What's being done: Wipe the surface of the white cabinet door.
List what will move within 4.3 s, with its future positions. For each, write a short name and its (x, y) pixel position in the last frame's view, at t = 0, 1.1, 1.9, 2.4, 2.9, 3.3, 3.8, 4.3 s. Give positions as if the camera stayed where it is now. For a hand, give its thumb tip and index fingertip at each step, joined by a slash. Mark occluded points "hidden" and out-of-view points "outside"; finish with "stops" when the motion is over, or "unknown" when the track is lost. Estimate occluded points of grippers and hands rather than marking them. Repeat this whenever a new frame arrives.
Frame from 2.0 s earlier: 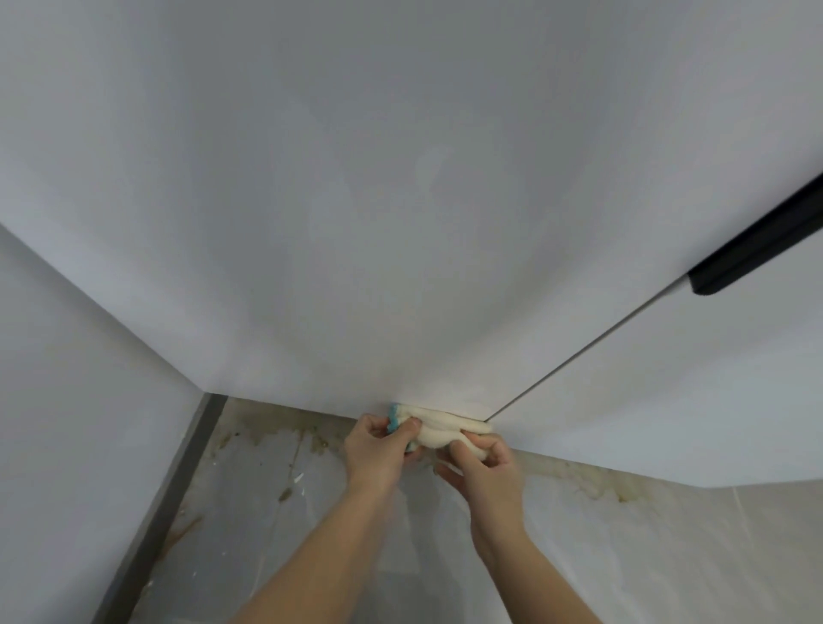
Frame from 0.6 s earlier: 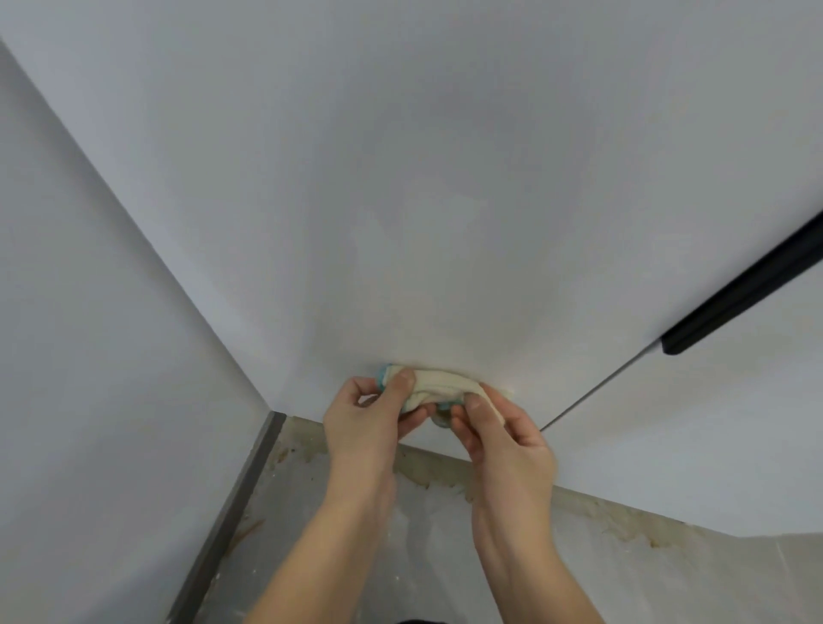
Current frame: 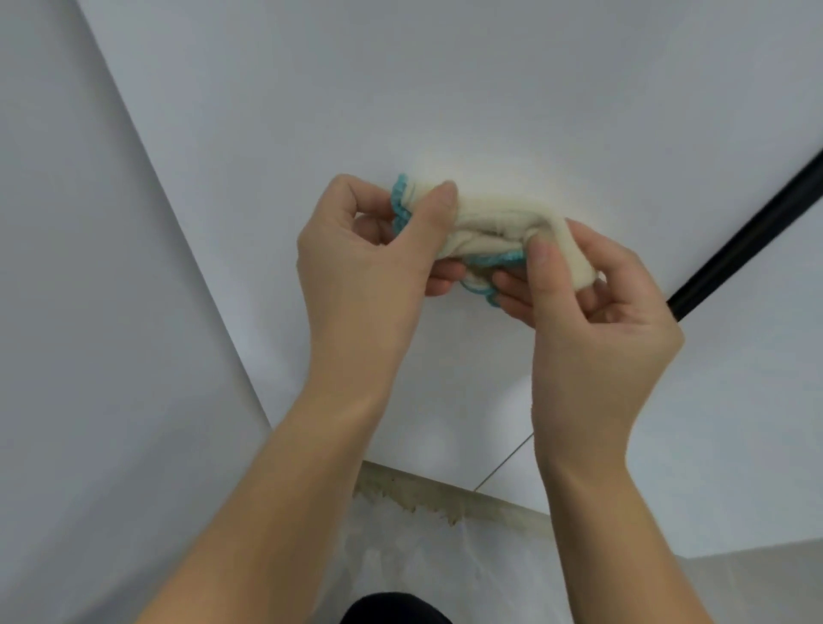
cream cloth with blue trim: (489, 235) (391, 434) (363, 461) (336, 406) (306, 240) (302, 181) (291, 288) (300, 415)
left hand: (450, 180)/(410, 212) (366, 431)/(357, 442) (348, 457)/(337, 461) (310, 392)/(305, 400) (260, 193)/(249, 217) (250, 133)/(216, 170) (255, 276)/(241, 297) (279, 411)/(277, 417)
right hand: (539, 241)/(548, 225) (396, 449)/(395, 450) (371, 467)/(371, 469) (358, 410)/(357, 403) (351, 247)/(356, 226) (330, 224)/(344, 179) (310, 317)/(304, 297) (311, 433)/(308, 422)

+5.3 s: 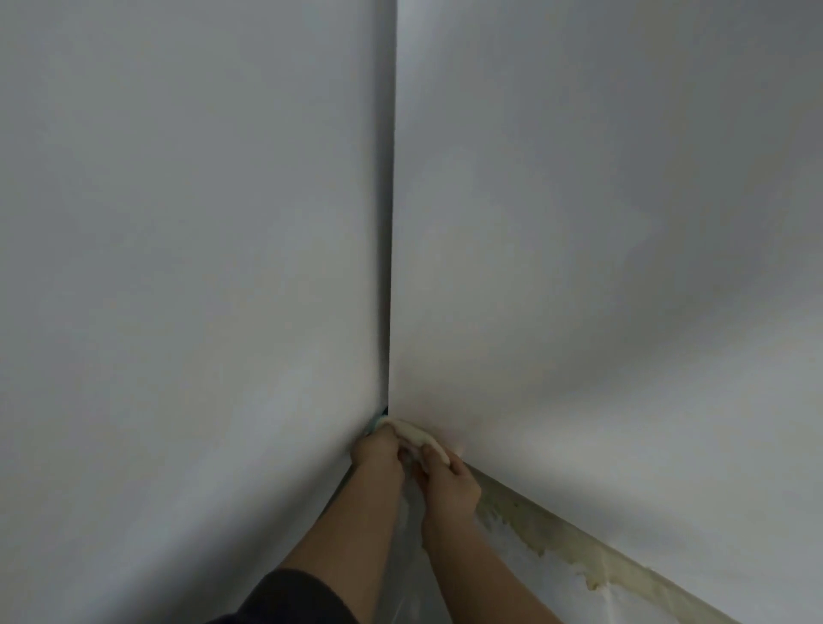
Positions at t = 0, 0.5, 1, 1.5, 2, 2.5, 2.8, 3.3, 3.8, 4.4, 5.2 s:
cream cloth with blue trim: (411, 435) (422, 381) hidden hidden hidden hidden hidden hidden hidden hidden hidden
left hand: (394, 430)/(395, 436) (391, 358)/(396, 367) unknown
right hand: (421, 452)/(422, 444) (444, 400)/(441, 385) unknown

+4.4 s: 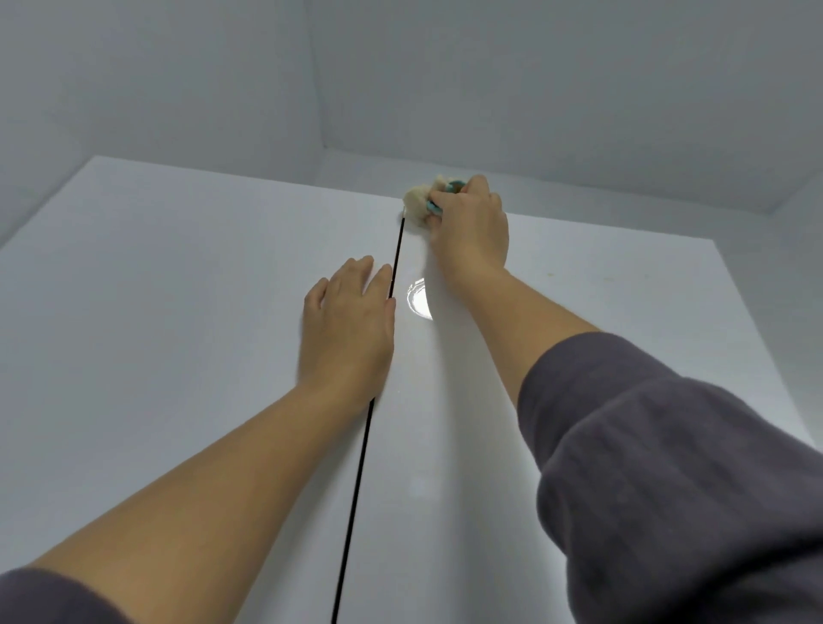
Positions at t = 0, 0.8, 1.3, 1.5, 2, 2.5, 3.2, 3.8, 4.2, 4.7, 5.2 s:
cream cloth with blue trim: (431, 203) (650, 218) (708, 238) (638, 235) (406, 239) (530, 254) (725, 298) (427, 280) (446, 327) (754, 352) (626, 364)
left hand: (379, 296)/(383, 268) (381, 298)/(389, 271) (382, 297)/(390, 270) (382, 297)/(392, 271) (372, 302)/(372, 268) (366, 310)/(366, 269) (367, 314)/(369, 277) (349, 317)/(364, 284) (323, 359)/(314, 312) (353, 435)/(342, 379) (345, 436)/(350, 381)
right hand: (449, 213)/(435, 200) (655, 231)/(660, 214) (716, 255)/(723, 249) (643, 245)/(650, 232) (398, 253)/(404, 240) (565, 272)/(556, 244) (731, 324)/(746, 299) (445, 298)/(440, 263) (496, 369)/(478, 327) (789, 393)/(786, 350) (625, 402)/(635, 359)

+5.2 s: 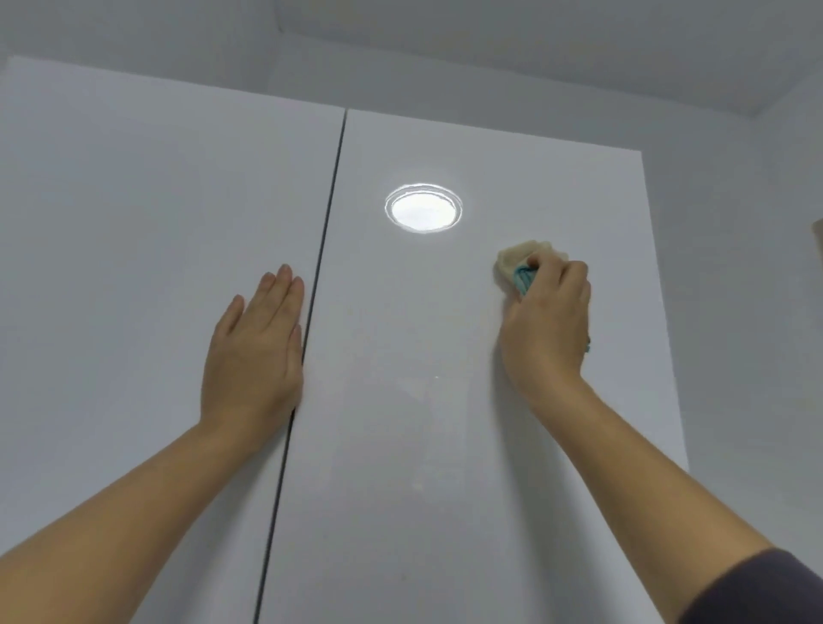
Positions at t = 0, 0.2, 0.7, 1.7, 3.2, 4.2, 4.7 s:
cream cloth with blue trim: (526, 268) (396, 262) (331, 337) (554, 338) (321, 562) (440, 425) (509, 509)
left hand: (287, 326)/(293, 284) (273, 326)/(293, 285) (266, 329)/(287, 285) (267, 393)/(261, 336) (272, 414)/(271, 359) (277, 418)/(281, 366) (276, 418)/(281, 366)
right hand: (521, 298)/(534, 263) (401, 310)/(400, 272) (372, 352)/(349, 324) (541, 366)/(569, 327) (350, 502)/(334, 500) (470, 403)/(450, 375) (537, 515)/(514, 484)

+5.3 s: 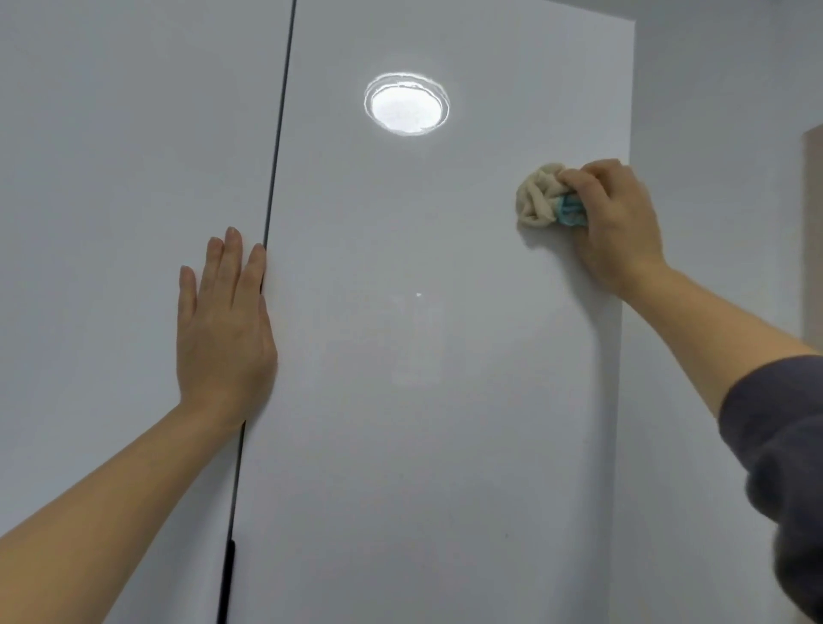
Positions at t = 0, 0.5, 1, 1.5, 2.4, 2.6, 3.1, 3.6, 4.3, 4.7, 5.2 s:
cream cloth with blue trim: (552, 198) (536, 481) (386, 272) (271, 467) (372, 595) (426, 441) (494, 601) (548, 458) (441, 492) outside (262, 540)
left hand: (247, 296)/(246, 247) (249, 296)/(247, 247) (232, 326)/(229, 268) (209, 418)/(224, 351) (285, 464)/(271, 395) (311, 465)/(280, 396) (349, 472)/(277, 400) (321, 477)/(279, 413) outside/(216, 570) outside/(207, 582) outside/(195, 589)
right hand: (583, 215)/(567, 179) (552, 496)/(532, 474) (405, 274)/(388, 243) (312, 459)/(277, 462) (431, 569)/(382, 564) (466, 436)/(446, 403) (542, 600)/(499, 592) (577, 487)/(555, 456) (468, 531)/(443, 483) outside (299, 557)/(266, 522)

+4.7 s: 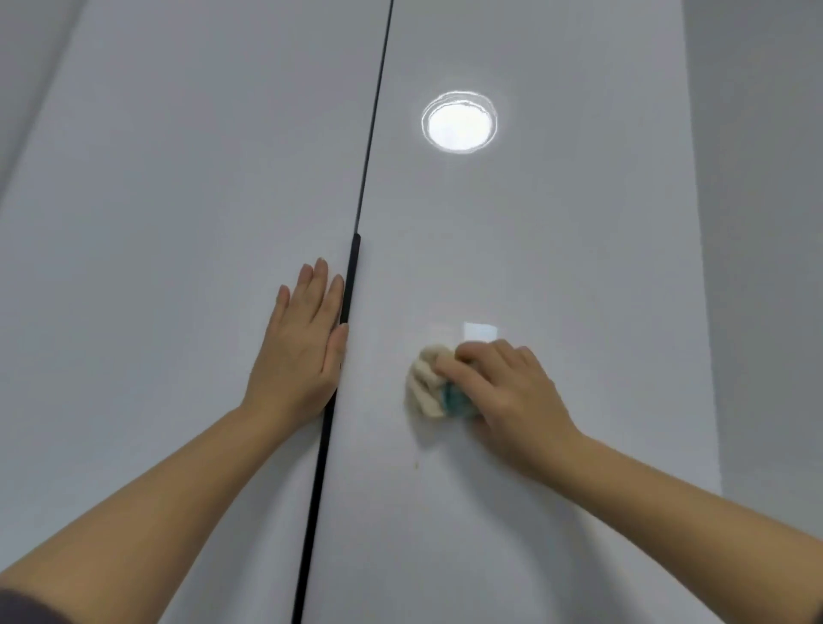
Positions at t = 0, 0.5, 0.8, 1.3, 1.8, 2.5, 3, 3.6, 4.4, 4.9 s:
cream cloth with blue trim: (440, 383) (380, 241) (363, 344) (450, 349) (470, 548) (622, 497) (657, 528) (547, 472) (353, 424) (341, 521)
left hand: (341, 324)/(335, 274) (331, 325)/(326, 271) (313, 394)/(310, 333) (329, 432)/(334, 374) (321, 453)/(366, 382) (496, 463)/(445, 375) (478, 458)/(442, 381) (364, 523)/(343, 458) (295, 536)/(303, 469) (287, 559)/(295, 483)
right hand: (475, 379)/(441, 349) (408, 264)/(384, 223) (392, 379)/(361, 341) (486, 356)/(459, 320) (511, 516)/(473, 512) (672, 489)/(626, 460) (689, 566)/(663, 525) (576, 524)/(543, 473) (386, 448)/(354, 404) (383, 515)/(339, 494)

